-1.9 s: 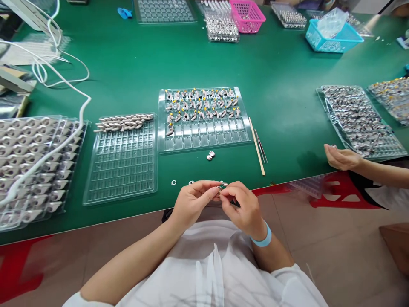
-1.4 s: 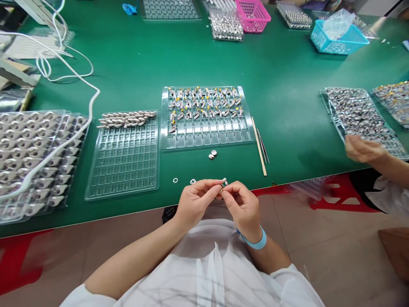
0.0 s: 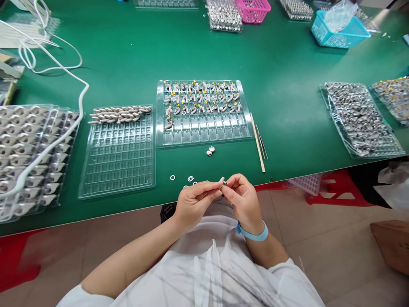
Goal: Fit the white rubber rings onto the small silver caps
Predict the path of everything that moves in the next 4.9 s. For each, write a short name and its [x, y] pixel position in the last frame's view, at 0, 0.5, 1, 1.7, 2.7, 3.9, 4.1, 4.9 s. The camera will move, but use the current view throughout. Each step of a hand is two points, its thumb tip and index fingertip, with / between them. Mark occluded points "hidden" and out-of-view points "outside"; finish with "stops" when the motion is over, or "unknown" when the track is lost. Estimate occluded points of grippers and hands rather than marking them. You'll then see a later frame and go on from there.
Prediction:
silver earbud shell with round cap: [223, 182] [219, 185] [216, 188] stops
left hand: [221, 192]/[222, 185] [216, 189]/[217, 182] [215, 190]/[216, 185] [218, 188]/[219, 184] [215, 188]/[218, 183] [214, 189]/[218, 184] [214, 191]/[218, 183] [213, 193]/[214, 191]
right hand: [223, 187]/[228, 186] [226, 189]/[225, 181] [221, 195]/[218, 188] [218, 198]/[214, 190] [220, 192]/[218, 187] [222, 190]/[217, 185] [223, 189]/[218, 185] [220, 189]/[214, 186]

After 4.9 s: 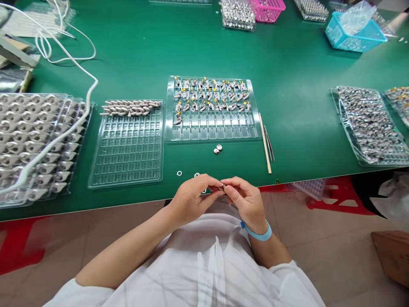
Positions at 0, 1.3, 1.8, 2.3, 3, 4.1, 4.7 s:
right hand: [227, 188]/[221, 184] [229, 192]/[224, 183] [228, 192]/[226, 183] [228, 193]/[226, 185] [227, 192]/[224, 185] [225, 195]/[222, 187] [224, 196]/[222, 187]

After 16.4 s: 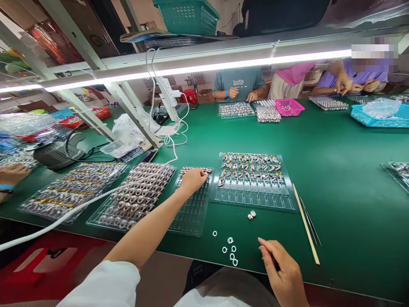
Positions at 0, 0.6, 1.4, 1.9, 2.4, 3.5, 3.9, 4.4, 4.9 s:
silver earbud shell with yellow tab: [221, 182] [221, 182] [220, 184] [244, 217] [262, 253] [254, 252] [263, 259] [262, 259] [258, 261]
left hand: [206, 176]/[203, 180] [236, 203]/[234, 199] [223, 185]/[217, 189] [239, 221]/[239, 221] [254, 260]/[259, 253] [252, 250]/[251, 250] [253, 259]/[258, 259] [252, 258]/[257, 259] [250, 257]/[254, 261]
right hand: [264, 254]/[257, 242] [265, 252]/[257, 244] [265, 253]/[257, 245] [269, 254]/[263, 242] [266, 264]/[262, 247] [260, 275]/[258, 258] [262, 263]/[258, 253] [266, 261]/[263, 265] [262, 261]/[260, 267]

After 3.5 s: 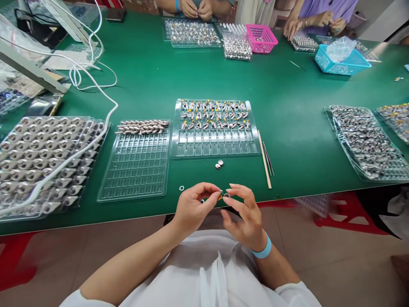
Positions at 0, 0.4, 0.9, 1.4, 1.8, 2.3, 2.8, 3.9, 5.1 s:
silver earbud shell with yellow tab: [221, 195] [230, 199] [228, 199] [225, 201] [222, 204] [220, 205] [230, 207] [225, 204] [220, 199]
small round silver cap: [218, 166] [218, 166] [218, 166] [218, 166] [218, 166] [218, 166] [218, 166] [221, 188] [217, 198]
left hand: [219, 194]/[219, 194] [220, 202]/[225, 201] [219, 201]/[224, 200] [218, 200]/[221, 202] [215, 202]/[217, 208] [214, 202]/[216, 209] [192, 177]/[201, 174] [221, 187]/[222, 185] [214, 200]/[221, 197]
right hand: [227, 210]/[225, 200] [229, 202]/[225, 195] [232, 199]/[230, 203] [229, 200]/[227, 204] [223, 202]/[224, 207] [221, 203]/[223, 208] [231, 203]/[232, 208] [229, 208]/[226, 210] [222, 199]/[224, 206]

